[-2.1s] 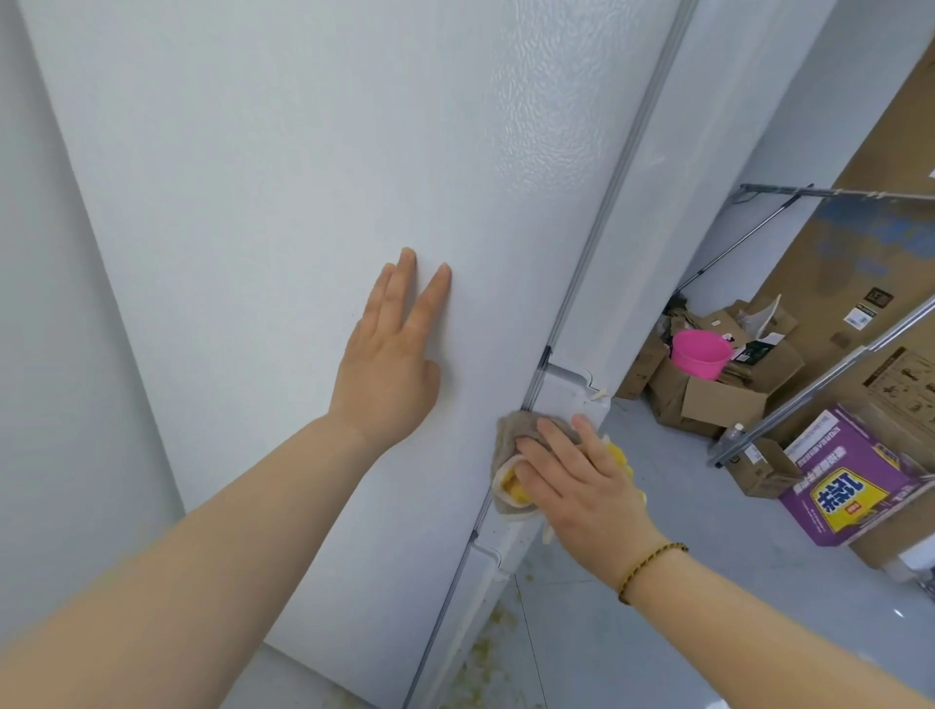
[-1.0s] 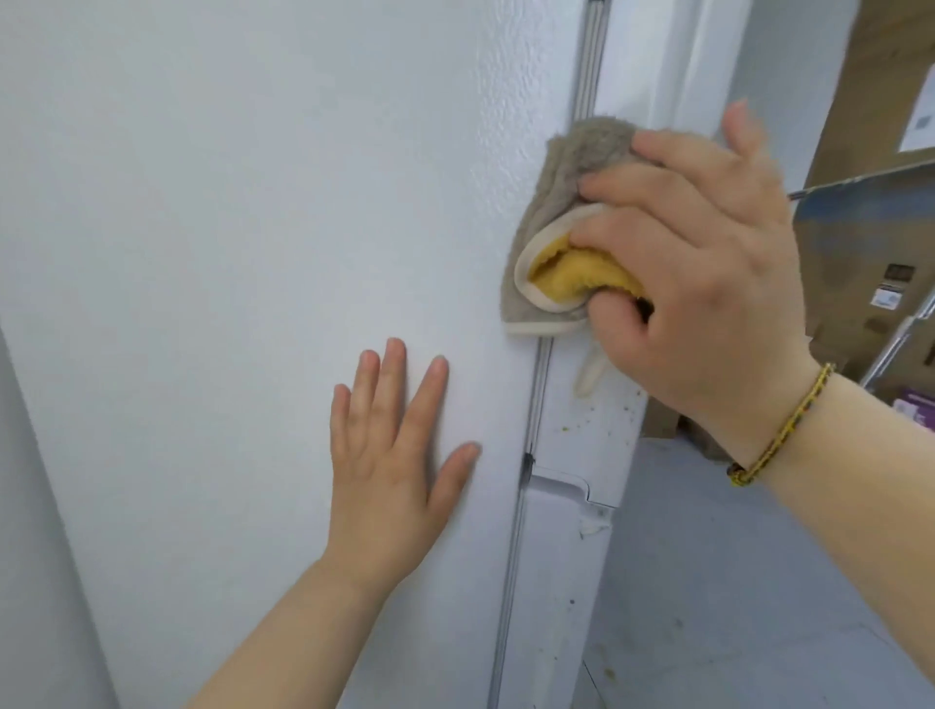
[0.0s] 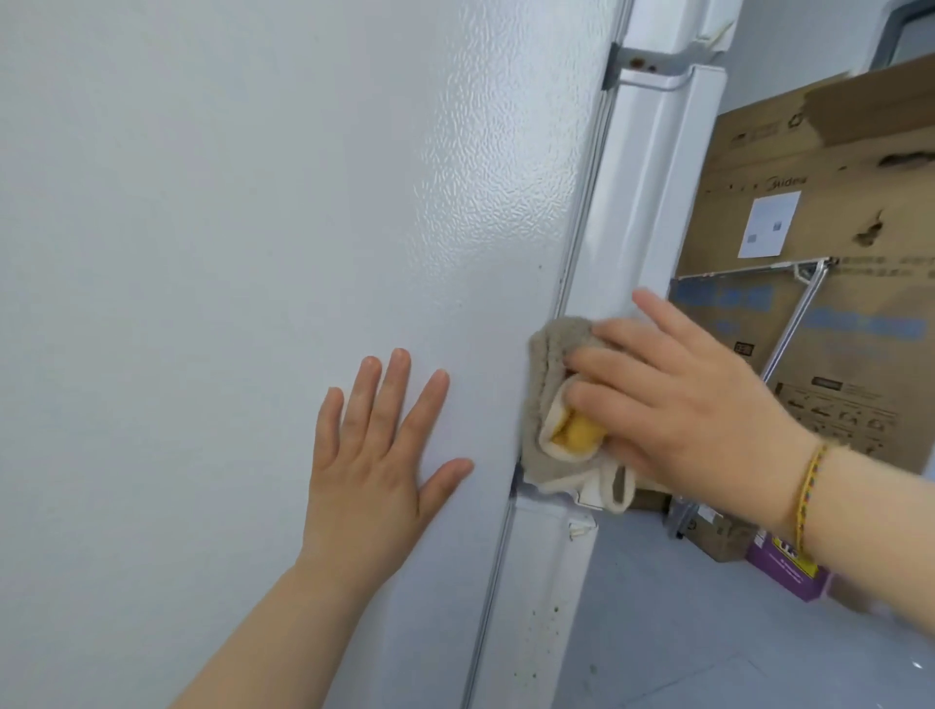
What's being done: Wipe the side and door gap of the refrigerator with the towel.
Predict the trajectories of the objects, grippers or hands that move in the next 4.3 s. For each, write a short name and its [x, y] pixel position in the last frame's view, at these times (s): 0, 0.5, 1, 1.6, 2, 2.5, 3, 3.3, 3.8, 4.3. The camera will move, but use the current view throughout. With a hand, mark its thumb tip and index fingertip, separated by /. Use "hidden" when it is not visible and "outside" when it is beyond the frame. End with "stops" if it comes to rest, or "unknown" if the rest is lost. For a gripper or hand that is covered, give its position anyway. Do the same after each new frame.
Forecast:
gray and yellow towel: [571, 414] [576, 344] [536, 559] [521, 600] [549, 521] [538, 645] [512, 682] [519, 606] [501, 699] [528, 605]
left hand: [463, 442]/[438, 355] [462, 444]/[437, 367] [421, 546]/[375, 480] [416, 555]/[383, 475] [416, 559]/[377, 486] [415, 561]/[375, 485] [414, 564]/[375, 485] [413, 566]/[367, 491] [396, 685]/[365, 601] [388, 691]/[361, 609]
right hand: [594, 390]/[573, 378] [618, 319]/[595, 321] [560, 559]/[533, 552] [535, 581]/[521, 589] [568, 511]/[547, 500] [557, 615]/[536, 616] [520, 673]/[500, 680] [530, 603]/[514, 603] [527, 699]/[502, 705] [551, 575]/[538, 572]

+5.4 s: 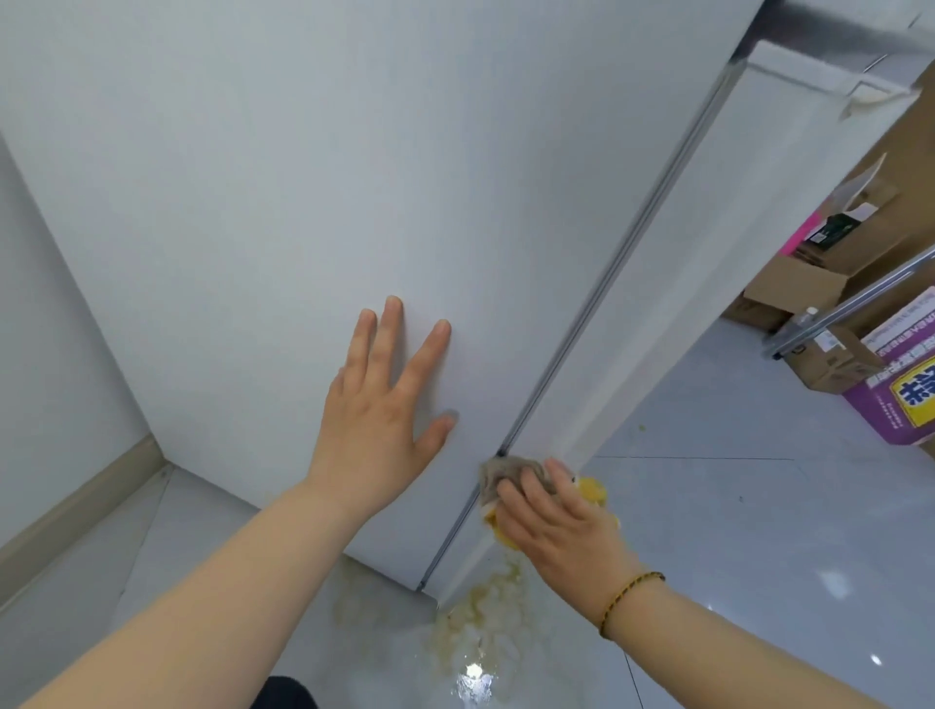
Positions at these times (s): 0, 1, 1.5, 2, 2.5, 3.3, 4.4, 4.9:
gray and yellow towel: [523, 494] [479, 566] [462, 604] [448, 574] [416, 517] [500, 519] hidden hidden
left hand: [449, 408]/[437, 316] [398, 521]/[397, 435] [384, 510]/[378, 438] [419, 547]/[440, 546] [434, 512]/[417, 492] [487, 535]/[506, 490] unknown
right hand: [539, 519]/[514, 485] [488, 619]/[463, 558] [434, 632]/[423, 605] [471, 571]/[458, 546] [532, 526]/[577, 467] [531, 548]/[554, 443] unknown

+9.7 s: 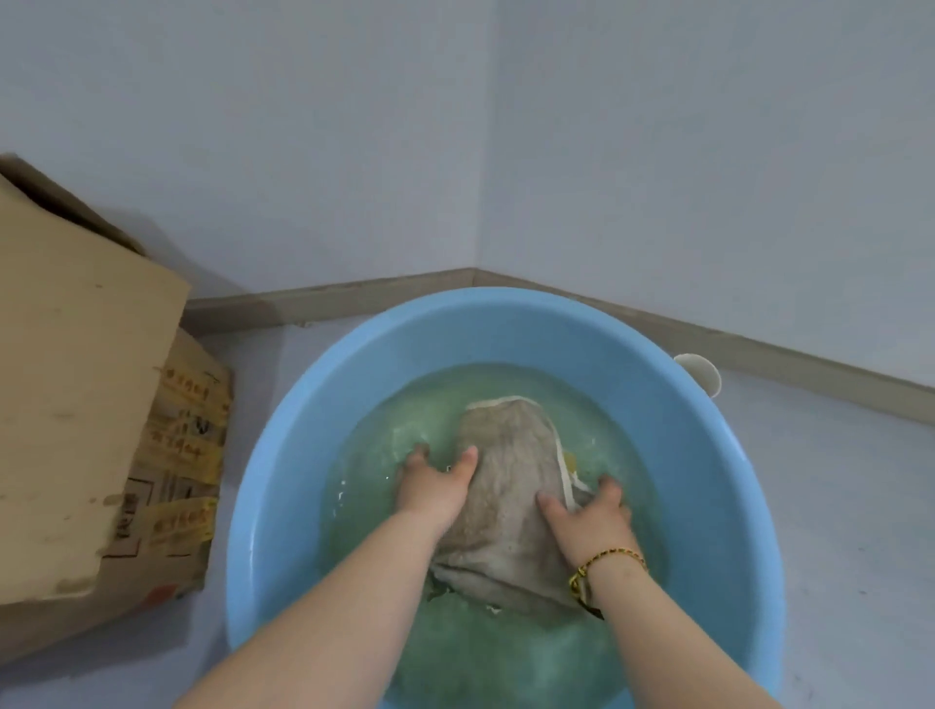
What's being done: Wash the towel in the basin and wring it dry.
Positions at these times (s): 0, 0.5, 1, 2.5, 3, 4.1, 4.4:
gray and yellow towel: [507, 500] [503, 507] [432, 532] [462, 506] [448, 450] [445, 515] [509, 484]
left hand: [471, 446]/[427, 446] [489, 457]/[492, 434] [427, 396]/[448, 443] [428, 370]/[456, 412] [472, 368]/[459, 378] [473, 503]/[470, 482] [507, 460]/[511, 439]
right hand: [542, 489]/[603, 470] [530, 481]/[524, 467] [447, 425]/[448, 474] [467, 413]/[478, 461] [462, 495]/[440, 391] [482, 440]/[468, 417] [516, 496]/[530, 512]

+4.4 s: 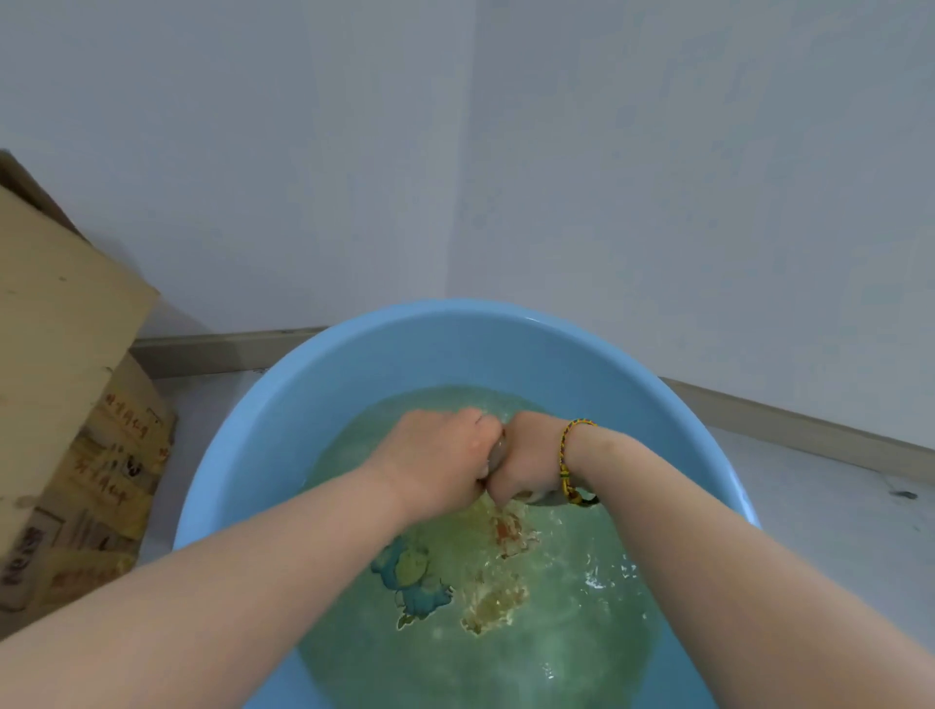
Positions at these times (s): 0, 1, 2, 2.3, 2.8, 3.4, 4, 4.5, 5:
gray and yellow towel: [494, 460] [465, 428] [481, 472] [472, 534] [481, 435] [519, 402] [604, 357] [606, 397] [684, 402]
left hand: [490, 446]/[491, 428] [495, 358]/[471, 386] [523, 384]/[497, 372] [513, 539]/[503, 523] [481, 420]/[481, 391] [496, 408]/[502, 361] [574, 357]/[572, 323] [580, 308]/[585, 321] [606, 305]/[635, 325]
right hand: [500, 484]/[517, 489] [426, 466]/[449, 470] [513, 390]/[508, 397] [496, 409]/[487, 427] [487, 442]/[498, 450] [520, 418]/[549, 343] [600, 337]/[609, 320] [635, 341]/[659, 342] [791, 331]/[797, 338]

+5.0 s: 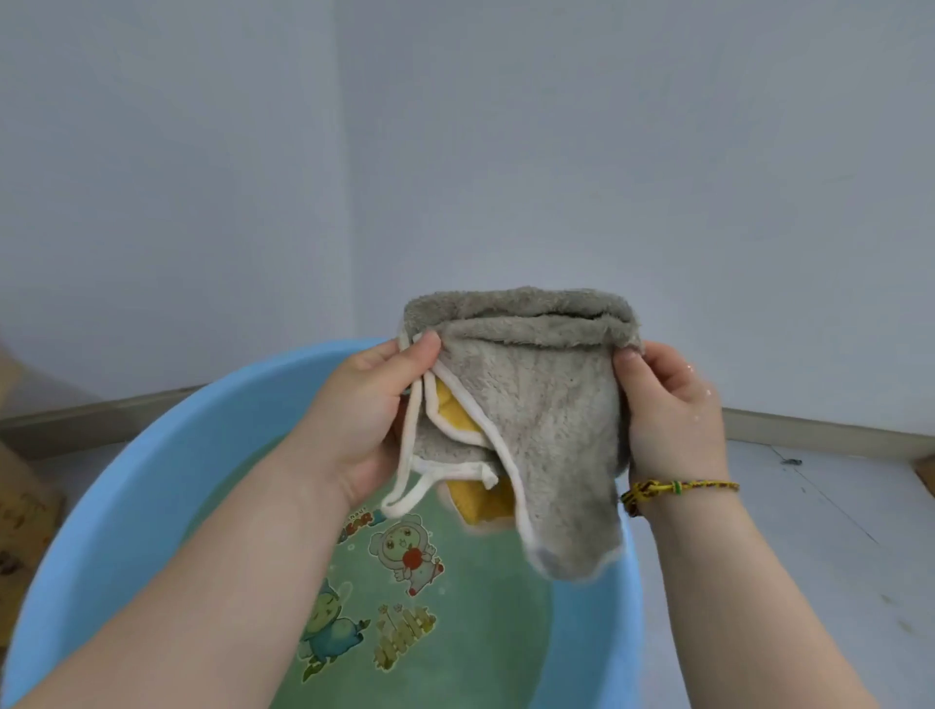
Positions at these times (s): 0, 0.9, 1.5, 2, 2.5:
gray and yellow towel: [523, 417] [615, 385] [630, 388] [643, 444] [603, 504]
left hand: [444, 338]/[467, 354] [602, 261]/[628, 290] [592, 307]/[587, 306] [553, 302]/[569, 315] [594, 460]/[546, 431]
right hand: [608, 342]/[603, 349] [621, 294]/[634, 317] [692, 288]/[680, 296] [656, 375]/[648, 342] [631, 454]/[623, 433]

